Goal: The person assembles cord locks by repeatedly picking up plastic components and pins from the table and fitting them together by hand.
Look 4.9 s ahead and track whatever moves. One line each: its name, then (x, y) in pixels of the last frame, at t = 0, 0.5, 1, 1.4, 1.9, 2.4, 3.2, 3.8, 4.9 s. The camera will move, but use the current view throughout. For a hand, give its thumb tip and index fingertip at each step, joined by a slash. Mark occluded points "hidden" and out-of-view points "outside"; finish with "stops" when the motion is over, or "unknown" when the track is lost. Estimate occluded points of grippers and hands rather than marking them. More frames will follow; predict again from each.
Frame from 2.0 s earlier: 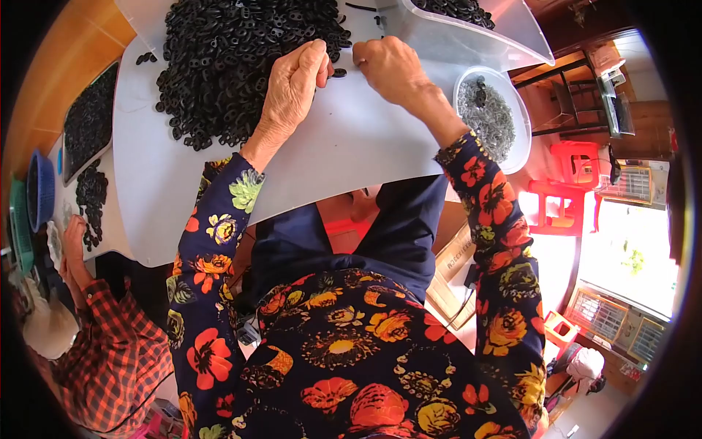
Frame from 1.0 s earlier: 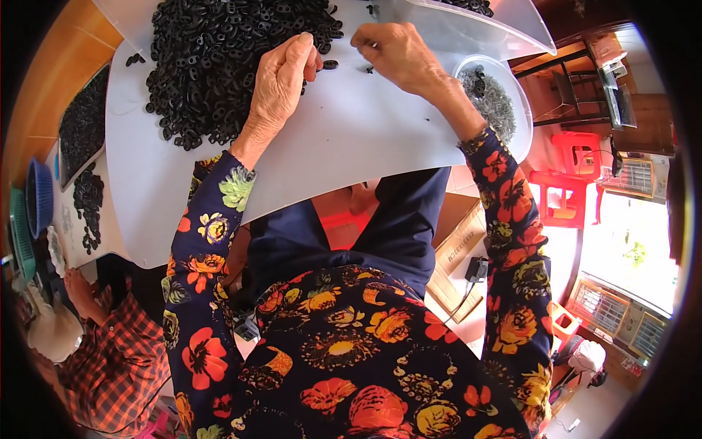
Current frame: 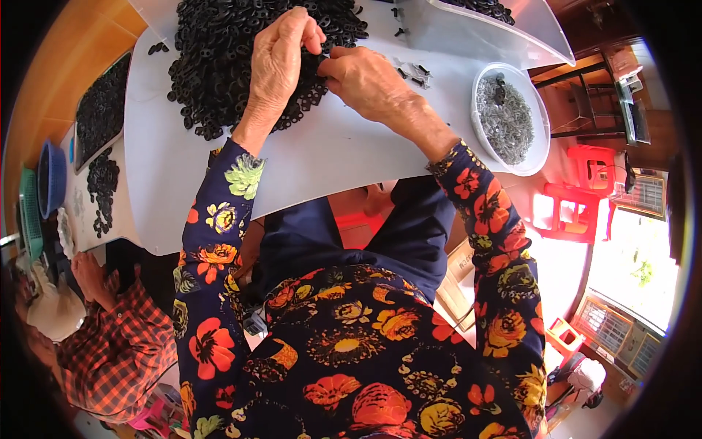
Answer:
small black cord lock plunger: hidden (334, 77) (364, 57) (360, 65) (355, 69) (360, 63) (358, 69) stops
left hand: (302, 11)/(311, 39) (317, 16)/(322, 43) (358, 62)/(359, 57) (354, 65)/(357, 65) (347, 60)/(356, 62) (354, 67)/(358, 58) (352, 72)/(359, 73) stops
right hand: (331, 82)/(327, 73) (347, 82)/(350, 74) (365, 66)/(364, 74) (369, 63)/(364, 68) (364, 63)/(357, 67) (368, 68)/(365, 71) (400, 54)/(398, 51) (391, 56)/(389, 48) (387, 98)/(383, 88)

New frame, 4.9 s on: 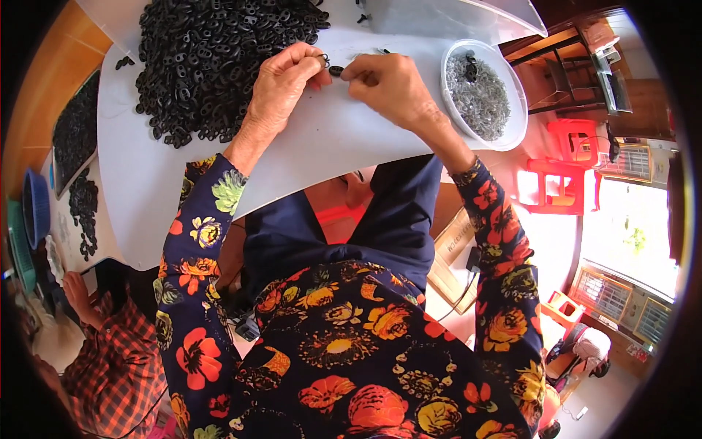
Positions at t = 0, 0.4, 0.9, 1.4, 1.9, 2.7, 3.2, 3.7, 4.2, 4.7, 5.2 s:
small black cord lock plunger: (325, 59) (340, 72) (340, 67) (341, 71) (339, 69) (339, 62) (335, 58) (375, 73) (364, 78) (352, 68) (348, 71)
left hand: (321, 61)/(329, 62) (334, 71)/(340, 75) (331, 67)/(339, 67) (332, 71)/(340, 75) (336, 72)/(338, 77) (333, 68)/(340, 69) (329, 63)/(339, 68) (324, 49)/(324, 54) (332, 77)/(339, 63) (343, 65)/(344, 58) (329, 57)/(334, 48)
right hand: (359, 86)/(353, 77) (357, 63)/(351, 61) (351, 59)/(350, 50) (351, 65)/(350, 52) (350, 62)/(346, 60) (345, 54)/(342, 66) (343, 49)/(340, 63) (376, 70)/(371, 77) (369, 76)/(360, 74) (358, 64)/(347, 57) (355, 69)/(354, 58)

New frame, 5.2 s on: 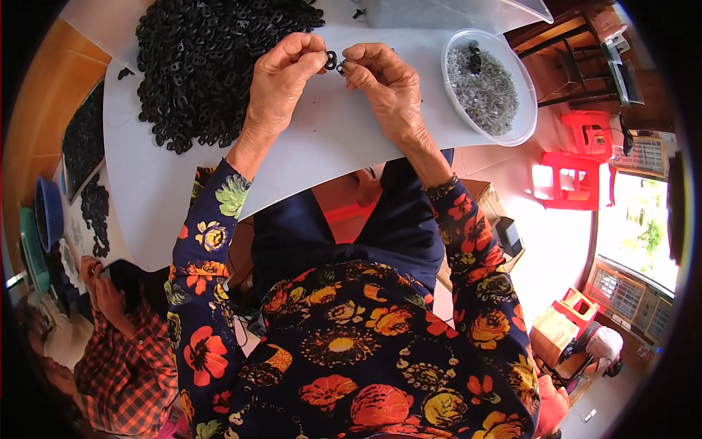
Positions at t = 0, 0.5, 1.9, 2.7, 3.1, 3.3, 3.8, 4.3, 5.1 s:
black oval cord lock housing: (330, 60) (328, 56) (341, 59) (343, 61) (338, 67) stops
left hand: (321, 56)/(325, 47) (319, 51)/(325, 46) (334, 51)/(332, 63) (336, 53)/(331, 63) (332, 52)/(324, 66) (334, 57)/(320, 72) (334, 62)/(322, 75) (337, 65)/(325, 78) (334, 56)/(326, 76)
right hand: (347, 67)/(346, 55) (348, 70)/(347, 53) (347, 69)/(347, 48) (348, 74)/(346, 50) (329, 80)/(336, 57) (328, 86)/(337, 64) (328, 91)/(343, 67) (332, 89)/(345, 72) (337, 77)/(346, 65)

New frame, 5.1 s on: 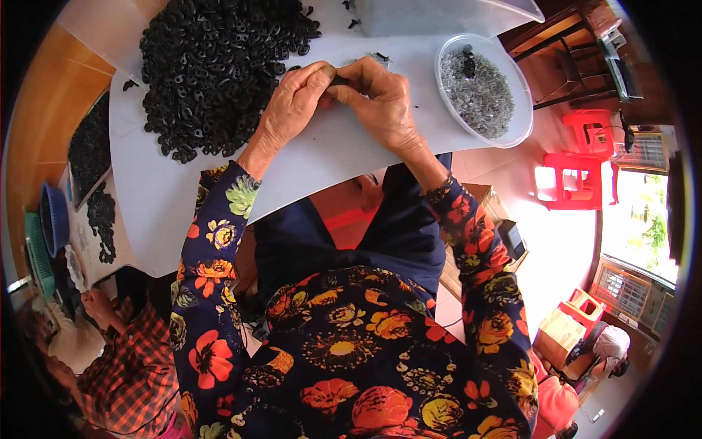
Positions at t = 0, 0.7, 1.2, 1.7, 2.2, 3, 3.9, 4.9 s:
small black cord lock plunger: hidden hidden hidden hidden hidden (287, 62) (321, 75) (327, 86)
left hand: (331, 67)/(324, 86) (321, 76)/(317, 106) (348, 109)/(338, 116) (350, 116)/(342, 120) (355, 118)/(343, 125) (353, 116)/(346, 121) (314, 75)/(314, 79) (319, 88)/(325, 94)
right hand: (334, 87)/(343, 75) (372, 60)/(374, 52) (337, 50)/(333, 47) (313, 49)/(309, 43) (296, 67)/(293, 56) (299, 58)/(295, 52) (327, 80)/(325, 85) (335, 46)/(335, 45)

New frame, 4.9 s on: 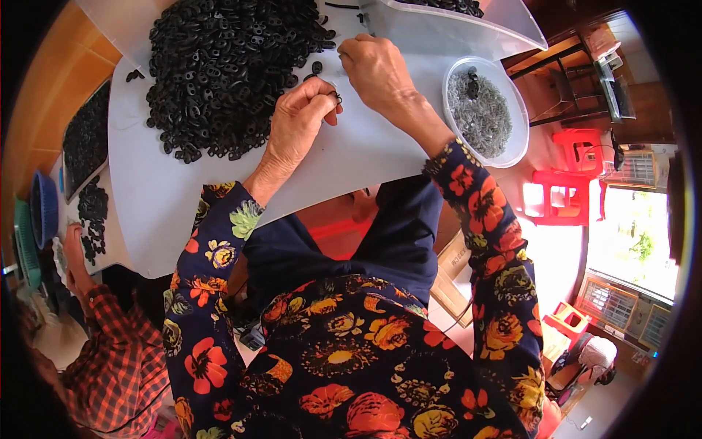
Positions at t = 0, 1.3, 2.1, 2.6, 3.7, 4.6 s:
right hand: (344, 58)/(344, 57) (324, 52)/(321, 52) (353, 90)/(348, 90) (347, 86)/(342, 75) (343, 82)/(340, 91) (344, 84)/(344, 91)

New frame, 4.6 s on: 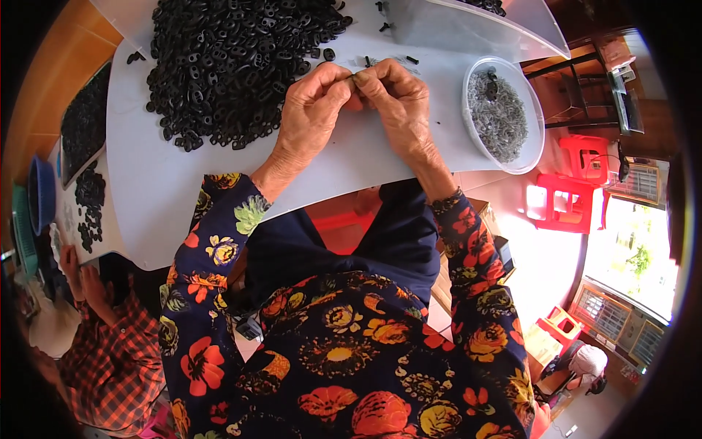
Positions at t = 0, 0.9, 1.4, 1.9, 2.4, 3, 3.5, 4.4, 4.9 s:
small black cord lock plunger: (353, 77) (358, 94) (361, 88) (360, 88) (362, 88) hidden hidden hidden hidden
black oval cord lock housing: hidden hidden (353, 69) (364, 76) (366, 78) (363, 81) stops
left hand: (351, 84)/(357, 87) (324, 56)/(321, 54) (355, 56)/(358, 60) (363, 67)/(366, 66) (362, 73)/(353, 82) (358, 73)/(351, 79) (357, 75)/(350, 80) (353, 78)/(346, 87) (348, 78)/(345, 87)
right hand: (361, 76)/(360, 84) (365, 91)/(363, 95) (369, 88)/(373, 81) (372, 87)/(375, 78) (372, 88)/(375, 76) (368, 93)/(369, 71) (352, 100)/(359, 74) (364, 94)/(363, 71) (352, 100)/(359, 76)

